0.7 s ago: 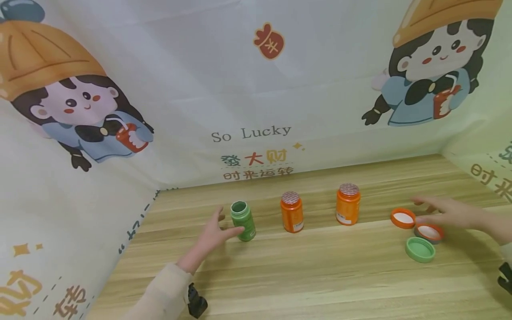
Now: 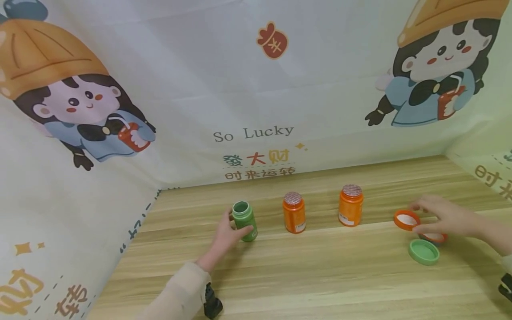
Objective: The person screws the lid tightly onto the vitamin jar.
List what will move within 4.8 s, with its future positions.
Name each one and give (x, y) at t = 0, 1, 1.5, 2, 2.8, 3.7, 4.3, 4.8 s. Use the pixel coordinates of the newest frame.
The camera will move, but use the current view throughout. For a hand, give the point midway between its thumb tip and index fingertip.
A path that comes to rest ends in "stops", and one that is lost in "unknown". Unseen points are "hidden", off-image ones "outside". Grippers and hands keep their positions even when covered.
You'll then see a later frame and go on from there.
green vitamin jar: (245, 222) (245, 222) (245, 222) (245, 223) (268, 239) (283, 247) stops
green lid: (424, 252) (418, 250) (416, 251) (416, 251) (395, 233) (365, 221) (338, 213) (320, 215)
left hand: (239, 213) (241, 215) (240, 215) (240, 216) (262, 229) (277, 238) stops
right hand: (393, 216) (396, 247) (397, 245) (397, 245) (376, 226) (349, 218) (323, 209) (307, 212)

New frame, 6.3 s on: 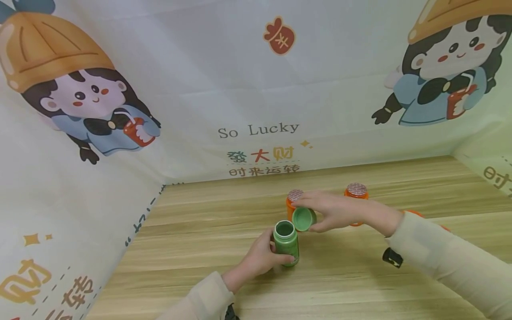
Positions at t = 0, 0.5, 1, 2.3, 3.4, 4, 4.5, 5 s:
green lid: (303, 219) (302, 218) (300, 218) (286, 222) (284, 227) stops
right hand: (292, 212) (290, 213) (287, 214) (274, 220) (273, 227) stops

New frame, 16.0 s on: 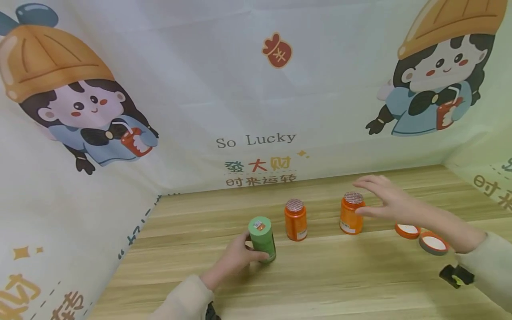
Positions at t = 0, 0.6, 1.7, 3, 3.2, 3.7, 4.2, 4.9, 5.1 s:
green vitamin jar: (264, 244) (232, 237) (227, 239) stops
green lid: (260, 228) (227, 220) (221, 223) stops
orange vitamin jar: (296, 220) (296, 220) (296, 220) (297, 219) (297, 220) (294, 223) (293, 240) (297, 247) (297, 247)
left hand: (259, 239) (228, 232) (247, 196) (288, 215) (289, 218) (287, 219) (287, 236) (290, 242) (290, 243)
right hand: (340, 197) (399, 212) (412, 229) (416, 236) (416, 236) (415, 236) (412, 237) (411, 237) (406, 235)

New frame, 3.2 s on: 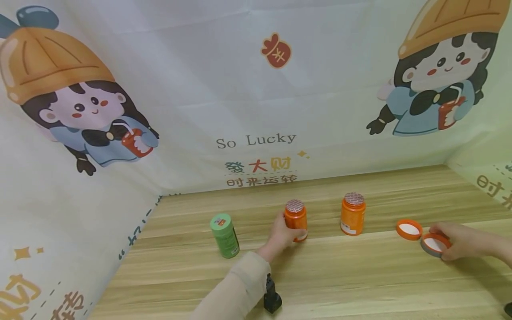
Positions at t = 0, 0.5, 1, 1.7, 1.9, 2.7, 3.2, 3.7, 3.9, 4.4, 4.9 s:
orange vitamin jar: (296, 221) (293, 224) (292, 241) (296, 248) stops
gray and orange lid: (435, 245) (434, 245) (434, 245) (433, 245) (426, 245) (352, 232) (323, 233) (318, 236) (316, 234) (306, 228) (300, 231)
left hand: (289, 219) (287, 220) (288, 237) (290, 242) (290, 244) stops
right hand: (417, 237) (416, 237) (413, 238) (412, 238) (407, 236) (337, 228) (310, 229) (304, 230) (303, 228) (294, 222) (284, 227)

